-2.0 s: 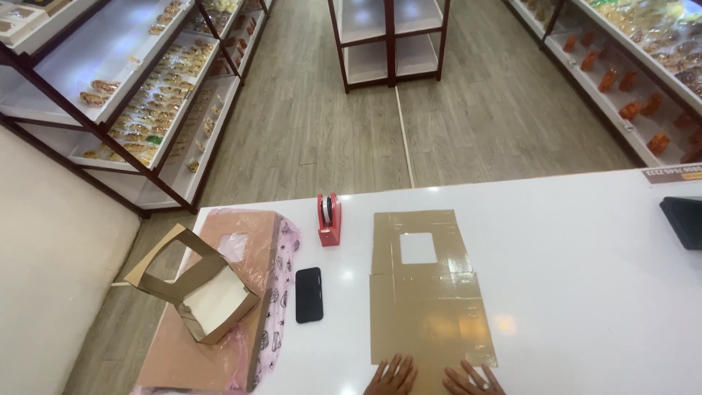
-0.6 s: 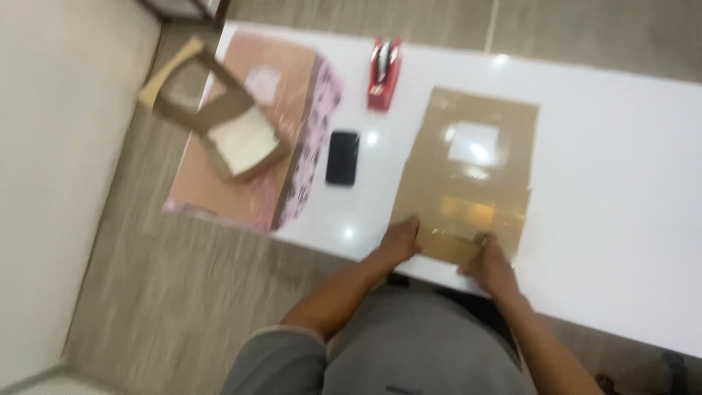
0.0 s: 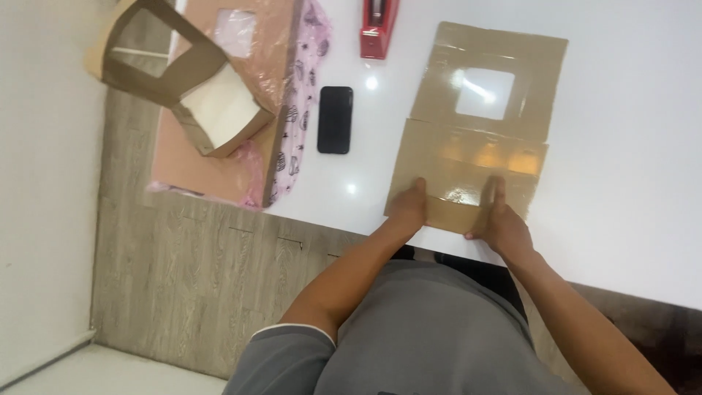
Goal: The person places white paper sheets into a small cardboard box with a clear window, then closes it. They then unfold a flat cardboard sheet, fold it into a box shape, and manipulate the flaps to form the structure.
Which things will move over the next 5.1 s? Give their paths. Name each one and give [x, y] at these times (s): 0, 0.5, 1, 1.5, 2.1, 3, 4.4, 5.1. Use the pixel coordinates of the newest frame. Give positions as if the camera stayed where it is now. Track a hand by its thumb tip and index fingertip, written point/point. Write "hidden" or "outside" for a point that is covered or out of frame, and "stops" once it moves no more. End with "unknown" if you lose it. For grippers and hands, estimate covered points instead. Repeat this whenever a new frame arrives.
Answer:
brown cardboard box blank with window: [476, 134] [476, 134] [477, 151] [492, 146] [513, 154] [527, 171] [455, 147] [512, 135]
left hand: [429, 215]/[423, 196] [430, 216]/[422, 209] [404, 199]/[404, 179] [427, 190]/[436, 159] [445, 219]/[467, 206] [459, 239]/[476, 218] [421, 197]/[425, 171] [502, 192]/[501, 163]
right hand: [464, 240]/[500, 185] [479, 238]/[489, 215] [454, 244]/[457, 212] [444, 249]/[436, 214] [474, 215]/[487, 195] [531, 257]/[567, 242] [463, 195]/[474, 170] [505, 234]/[516, 209]

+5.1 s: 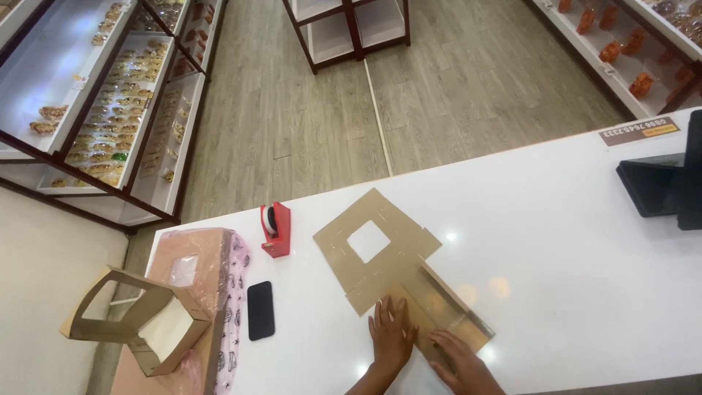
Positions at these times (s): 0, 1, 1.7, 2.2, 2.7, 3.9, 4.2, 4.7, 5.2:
brown cardboard box blank with window: [397, 276] [399, 270] [379, 281] [395, 284] [396, 284] [397, 292] [395, 304] [398, 309] [403, 305]
left hand: [413, 325]/[402, 301] [398, 339]/[402, 350] [381, 378]/[379, 333] outside/[386, 353] [387, 358]/[389, 357] [382, 375]/[363, 363] [336, 326]/[329, 309] [376, 353]/[372, 318] [366, 335]/[363, 316]
right hand: [431, 365]/[429, 337] [431, 351]/[430, 333] [379, 392]/[374, 330] [421, 370]/[425, 333] [442, 361]/[448, 320] [408, 374]/[426, 364] [444, 331]/[461, 312] [428, 344]/[428, 321] [447, 339]/[441, 321]

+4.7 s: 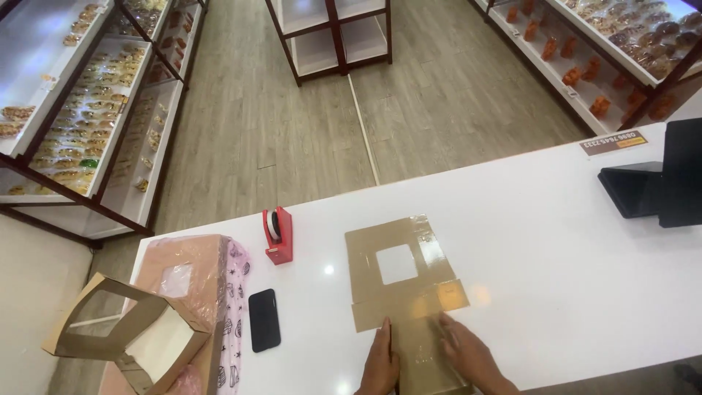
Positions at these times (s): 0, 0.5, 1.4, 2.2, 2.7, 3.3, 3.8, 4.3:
brown cardboard box blank with window: [410, 307] [415, 303] [419, 297] [371, 318] [362, 304] [460, 289] [555, 278] [623, 274]
left hand: [391, 353]/[385, 318] [381, 334]/[375, 316] [377, 340]/[365, 312] [317, 303]/[346, 301] [336, 297]/[337, 295] [440, 291]/[430, 308] unknown
right hand: [443, 340]/[440, 318] [461, 334]/[451, 318] [483, 298]/[465, 295] [414, 318]/[413, 303] [446, 304]/[463, 279] [513, 311]/[505, 295] [606, 299]/[592, 277] [674, 281]/[677, 249]

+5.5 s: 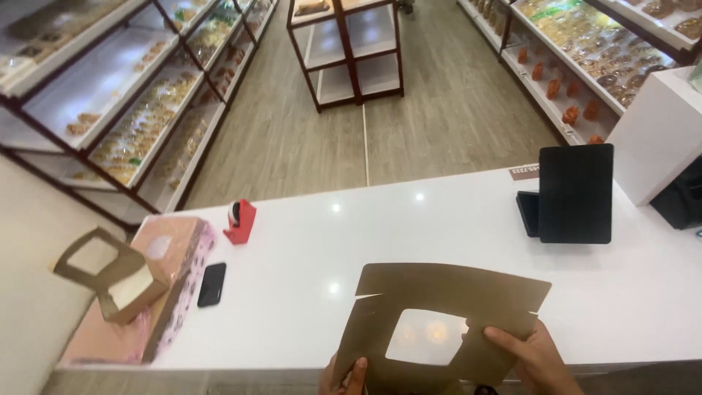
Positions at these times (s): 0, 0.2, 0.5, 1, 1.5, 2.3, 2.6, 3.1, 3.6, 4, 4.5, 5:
brown cardboard box blank with window: [430, 360] [407, 369] [371, 390] [377, 378] [420, 340] [391, 319] [361, 318] [332, 335] [335, 338] [354, 337] [407, 356] [412, 357]
left hand: [362, 356]/[358, 344] [335, 391]/[340, 370] [305, 393]/[319, 380] [324, 374]/[333, 362] [374, 333]/[379, 340] [363, 296]/[347, 292] [321, 317]/[325, 294] [298, 334]/[293, 313] [299, 339]/[299, 329] [320, 334]/[314, 335] [366, 327]/[365, 324] [361, 330]/[354, 320]
right hand: [495, 330]/[489, 304] [462, 341]/[456, 324] [421, 354]/[425, 351] [411, 374]/[424, 353] [468, 304]/[460, 303] [440, 314]/[420, 297] [406, 304]/[404, 292] [363, 320]/[372, 306] [369, 315]/[375, 309] [383, 328]/[383, 315] [433, 354]/[430, 350] [462, 316]/[468, 291]

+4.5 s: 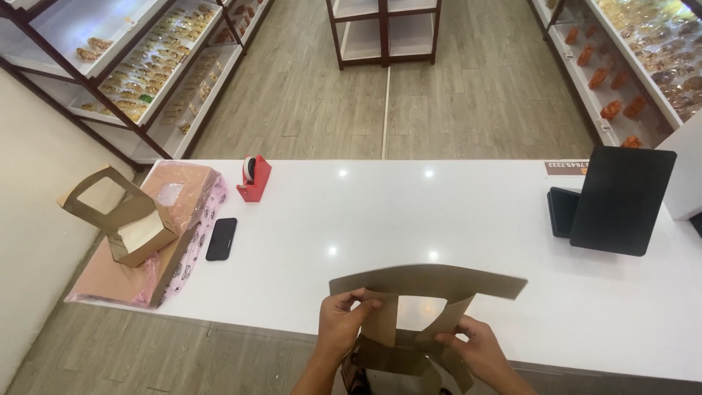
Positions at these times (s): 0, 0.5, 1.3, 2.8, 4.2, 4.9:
brown cardboard box blank with window: [415, 335] [425, 340] [314, 290] [402, 294] [344, 273] [312, 275]
left hand: [379, 303]/[378, 299] [376, 307]/[368, 295] [272, 279]/[271, 254] [372, 287]/[377, 262] [315, 281]/[323, 265] [267, 246]/[276, 240]
right hand: [438, 335]/[435, 330] [481, 306]/[491, 283] [369, 299]/[363, 283] [446, 271]/[443, 269] [341, 283]/[346, 290] [346, 293]/[342, 287]

